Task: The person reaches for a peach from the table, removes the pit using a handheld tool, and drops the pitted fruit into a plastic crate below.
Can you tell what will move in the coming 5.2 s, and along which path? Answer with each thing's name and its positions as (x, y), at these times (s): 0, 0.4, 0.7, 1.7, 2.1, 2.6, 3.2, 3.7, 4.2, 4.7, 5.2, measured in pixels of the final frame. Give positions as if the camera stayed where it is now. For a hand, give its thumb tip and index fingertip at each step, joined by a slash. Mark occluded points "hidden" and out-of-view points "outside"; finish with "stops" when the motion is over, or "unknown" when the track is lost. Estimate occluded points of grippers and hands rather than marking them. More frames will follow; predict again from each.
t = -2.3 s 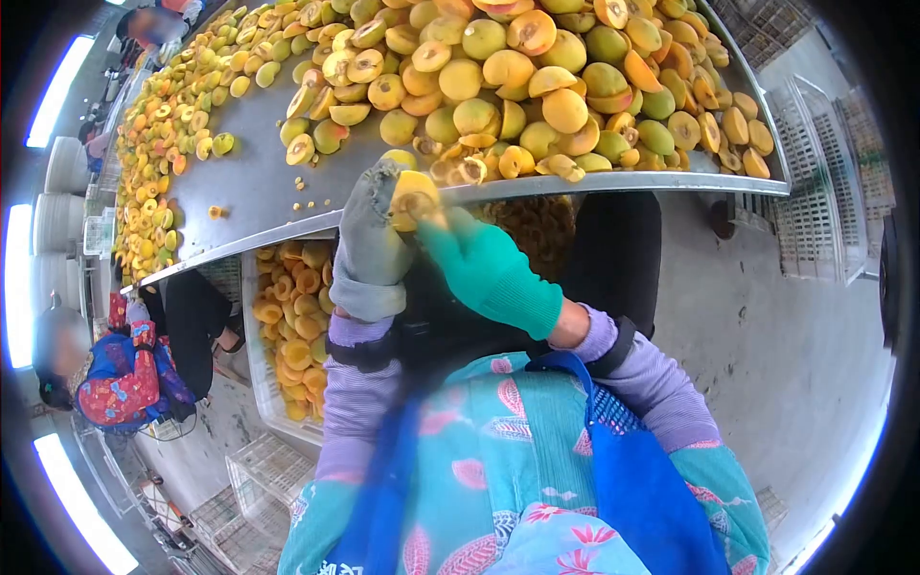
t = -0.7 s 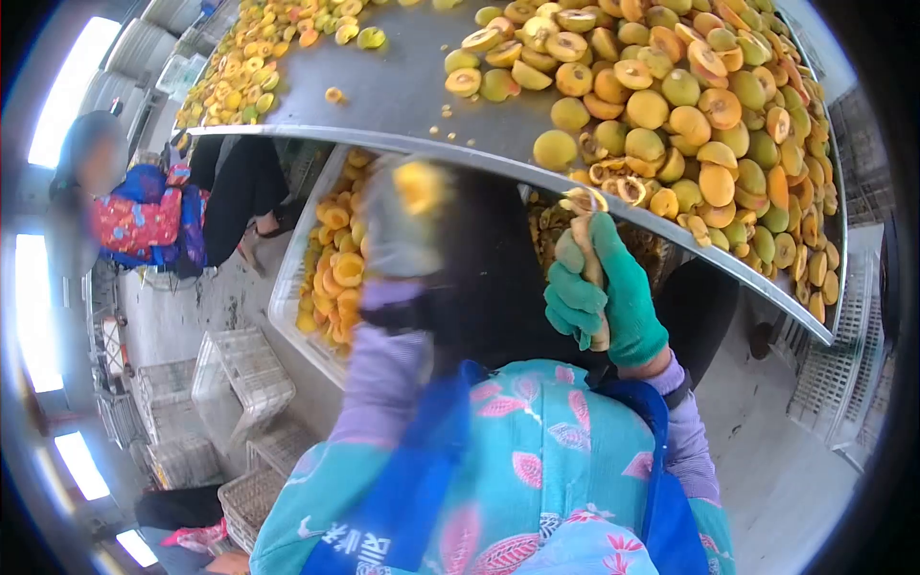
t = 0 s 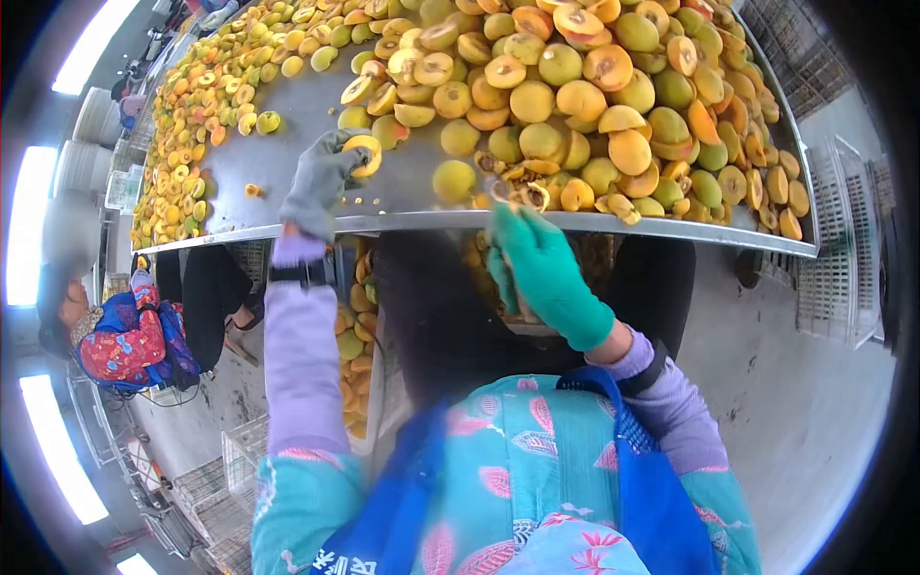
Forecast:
wooden-handled pitting tool: (509, 230) (486, 230) (479, 236) (496, 288) (439, 295) (511, 267) (465, 224) (481, 302) (456, 287) (516, 268) (504, 215)
yellow peach half: (362, 154) (449, 221) (464, 214) (488, 205) (432, 223) hidden hidden hidden hidden hidden hidden
yellow-green blushed peach half: (388, 132) (388, 132) (388, 132) (388, 132) (388, 132) (388, 132) (440, 204) (476, 214) (482, 201) hidden hidden
yellow peach half: (414, 115) (414, 115) (414, 115) (414, 115) (414, 115) (414, 115) (414, 115) (414, 115) (414, 115) (414, 115) (415, 157)
left hand: (365, 149)/(367, 138) (445, 190)/(467, 185) (436, 180)/(466, 179) (489, 195)/(496, 189) (395, 203)/(427, 201) (326, 172)/(312, 166) (438, 198)/(438, 175) (453, 182)/(472, 181) (452, 173)/(473, 179) (311, 259)/(304, 251) (404, 149)/(423, 131)
right hand: (493, 217)/(488, 240) (471, 248)/(484, 238) (467, 251)/(480, 239) (486, 228)/(466, 275) (436, 246)/(425, 295) (506, 219)/(491, 259) (451, 241)/(468, 237) (467, 253)/(462, 280) (447, 231)/(438, 276) (508, 213)/(494, 249) (496, 223)/(500, 242)

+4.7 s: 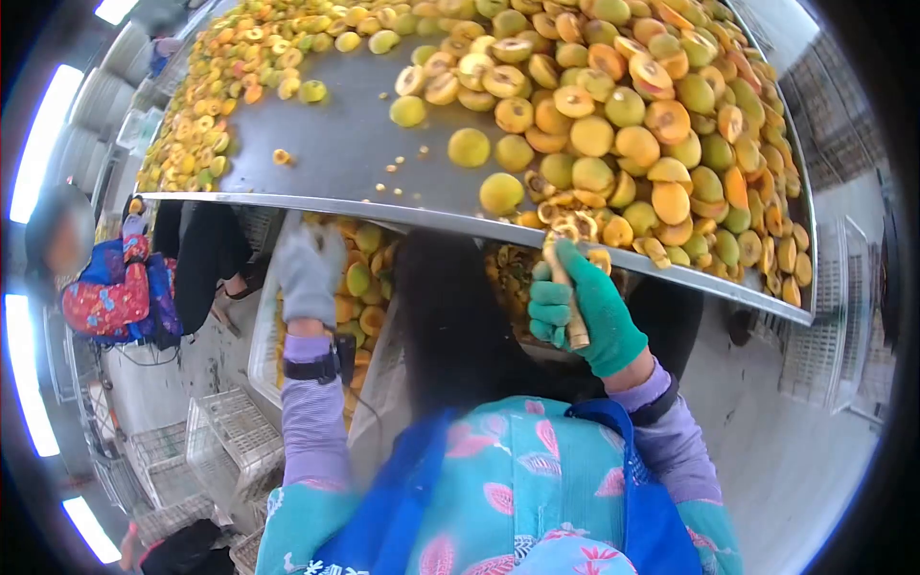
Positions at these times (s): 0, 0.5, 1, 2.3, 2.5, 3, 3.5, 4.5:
wooden-handled pitting tool: (565, 290) (569, 239) (553, 244) (553, 300) (574, 291) (561, 243) (566, 256) (498, 308)
yellow peach half: (469, 147) (486, 162) (534, 222) hidden hidden hidden hidden hidden
yellow peach half: (500, 193) (500, 193) (500, 193) (500, 193) (517, 188) (539, 226) (548, 227) (382, 245)
left hand: (341, 240)/(332, 231) (483, 151)/(499, 139) (537, 206)/(538, 194) (345, 206)/(341, 204) (509, 188)/(501, 171) (560, 209)/(561, 201) (549, 189)/(565, 196) (378, 248)/(365, 233)
right hand: (566, 237)/(548, 269) (564, 245)/(557, 263) (552, 263)/(547, 262) (560, 247)/(536, 280) (582, 240)/(556, 274) (559, 257)/(548, 257) (552, 266)/(550, 254) (512, 249)/(490, 297)

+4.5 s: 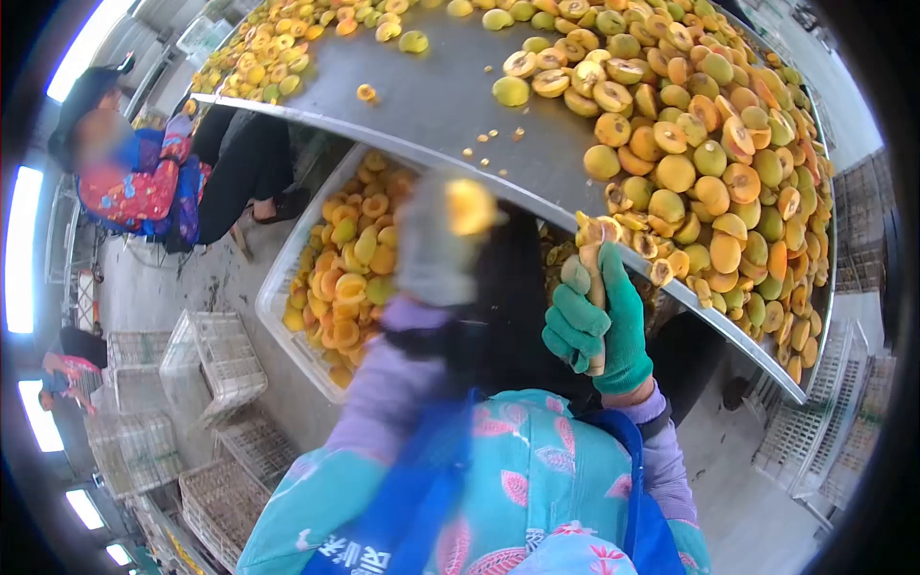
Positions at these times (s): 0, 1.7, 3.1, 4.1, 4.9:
wooden-handled pitting tool: (594, 295) (616, 316) (635, 204) (613, 319) (620, 310)
yellow-green peach half: (510, 91) (637, 242) hidden hidden hidden
yellow peach half: (519, 65) (519, 65) (507, 95) (636, 263) (624, 236)
left hand: (476, 205)/(464, 188) (645, 235)/(650, 224) (520, 96)/(513, 82) (644, 233)/(649, 236) (632, 200)/(646, 222)
right hand: (617, 245)/(594, 281) (643, 264)/(612, 299) (635, 203)/(625, 211) (636, 279)/(603, 311) (635, 259)/(619, 292)

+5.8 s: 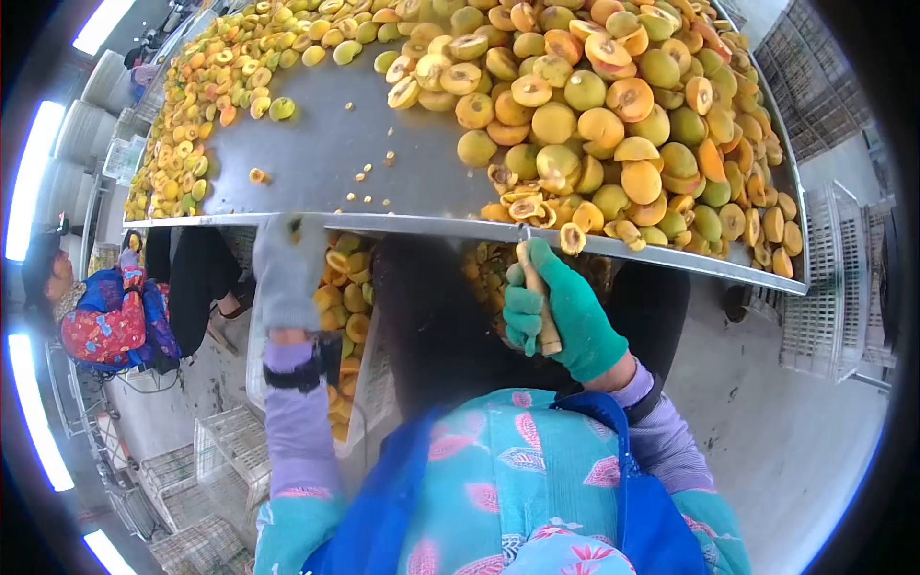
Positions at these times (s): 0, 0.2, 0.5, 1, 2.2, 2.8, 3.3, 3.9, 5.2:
wooden-handled pitting tool: (538, 292) (549, 270) (516, 217) (452, 226) (521, 275) (457, 7) (429, 44) (510, 258) (498, 287)
yellow peach half: (476, 148) (465, 151) (445, 157) (441, 201) hidden hidden hidden hidden hidden
bunch of peach halves: (448, 60) (448, 60) (448, 60) (448, 60) (448, 60) (447, 72) (421, 140) (428, 121) (428, 121)
orange-yellow peach half: hidden hidden hidden hidden hidden hidden hidden (404, 200) (490, 259)
left hand: (315, 223)/(306, 219) (475, 140)/(459, 123) (425, 145)/(447, 134) (411, 174)/(438, 171) (260, 253)/(252, 245) (424, 3)/(410, 4) (400, 111)/(398, 96) (407, 166)/(383, 151) (463, 231)/(484, 226)
right hand: (542, 240)/(519, 275) (555, 222)/(527, 257) (500, 233)/(494, 247) (438, 238)/(445, 232) (509, 218)/(497, 266) (456, 13)/(467, 5) (433, 58)/(439, 47) (498, 268)/(497, 280) (484, 303)/(498, 298)

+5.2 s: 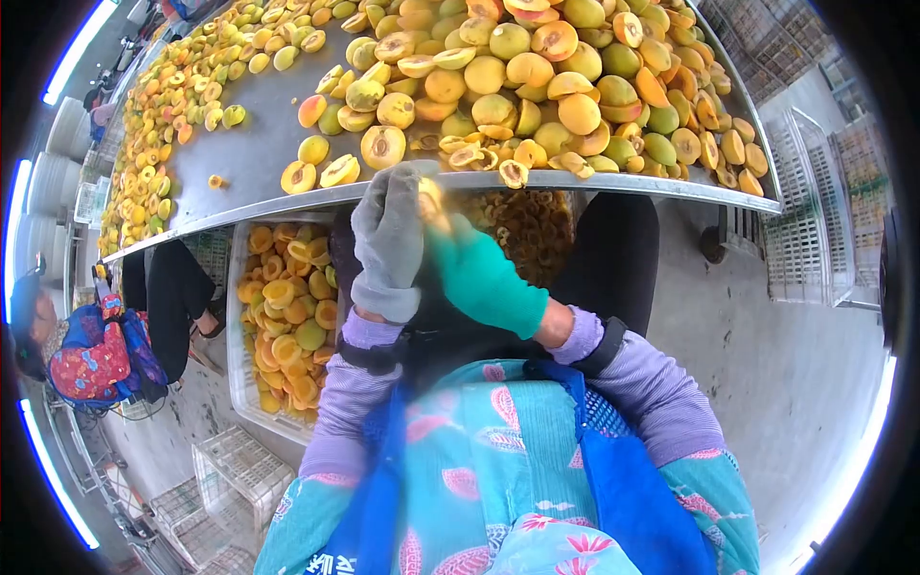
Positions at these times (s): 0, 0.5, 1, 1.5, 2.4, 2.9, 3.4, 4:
wooden-handled pitting tool: (441, 226) (442, 277) (403, 292) (465, 247) (418, 196) (436, 204) (449, 202) (444, 217)
orange-yellow peach half: (430, 201) (438, 206) (405, 220) hidden hidden hidden hidden hidden
yellow peach half: (339, 172) (339, 172) (339, 172) (339, 172) (400, 183) (414, 188) (440, 174) (460, 163)
left hand: (398, 175)/(421, 172) (418, 163)/(445, 175) (376, 175)/(419, 195) (280, 323)/(264, 322) (396, 178)/(387, 149) (401, 161)/(406, 152) (420, 143)/(434, 145) (439, 124)/(454, 139)
right hand: (427, 242)/(444, 240) (426, 237)/(428, 287) (392, 241)/(394, 291) (454, 213)/(454, 253) (409, 205)/(418, 215) (426, 218)/(432, 221) (431, 208)/(423, 217) (447, 176)/(428, 221)

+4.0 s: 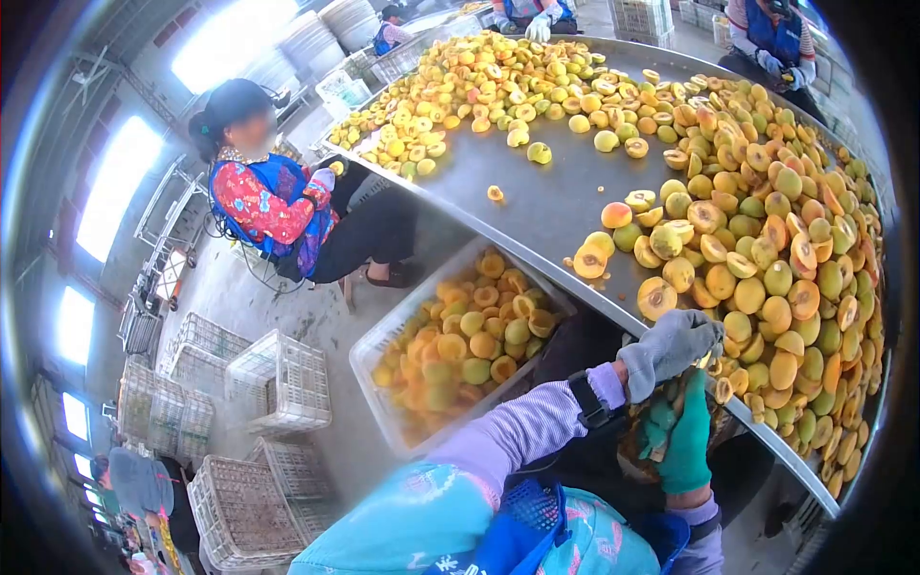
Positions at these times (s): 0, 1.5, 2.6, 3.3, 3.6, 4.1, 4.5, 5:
wooden-handled pitting tool: (678, 395) (682, 414) (707, 408) (705, 414) (699, 408) (685, 420) (690, 419) (678, 341)
orange-yellow peach half: (589, 260) (589, 260) (712, 384) (694, 384) (695, 382) (686, 365) hidden hidden
yellow peach half: (599, 243) (599, 243) (599, 243) (599, 243) (599, 243) (599, 243) (599, 243) (640, 296)
left hand: (717, 328)/(715, 343) (508, 282)/(498, 281) (718, 366)/(728, 364) (710, 373)/(719, 372) (709, 358)/(714, 371) (694, 339)/(710, 363) (525, 270)/(518, 262) (676, 299)/(683, 290)
right hand: (699, 370)/(668, 390) (701, 382)/(675, 407) (693, 396)/(709, 393) (691, 428)/(700, 417) (689, 418)/(686, 413) (703, 389)/(687, 421) (710, 381)/(684, 402) (671, 351)/(673, 353)

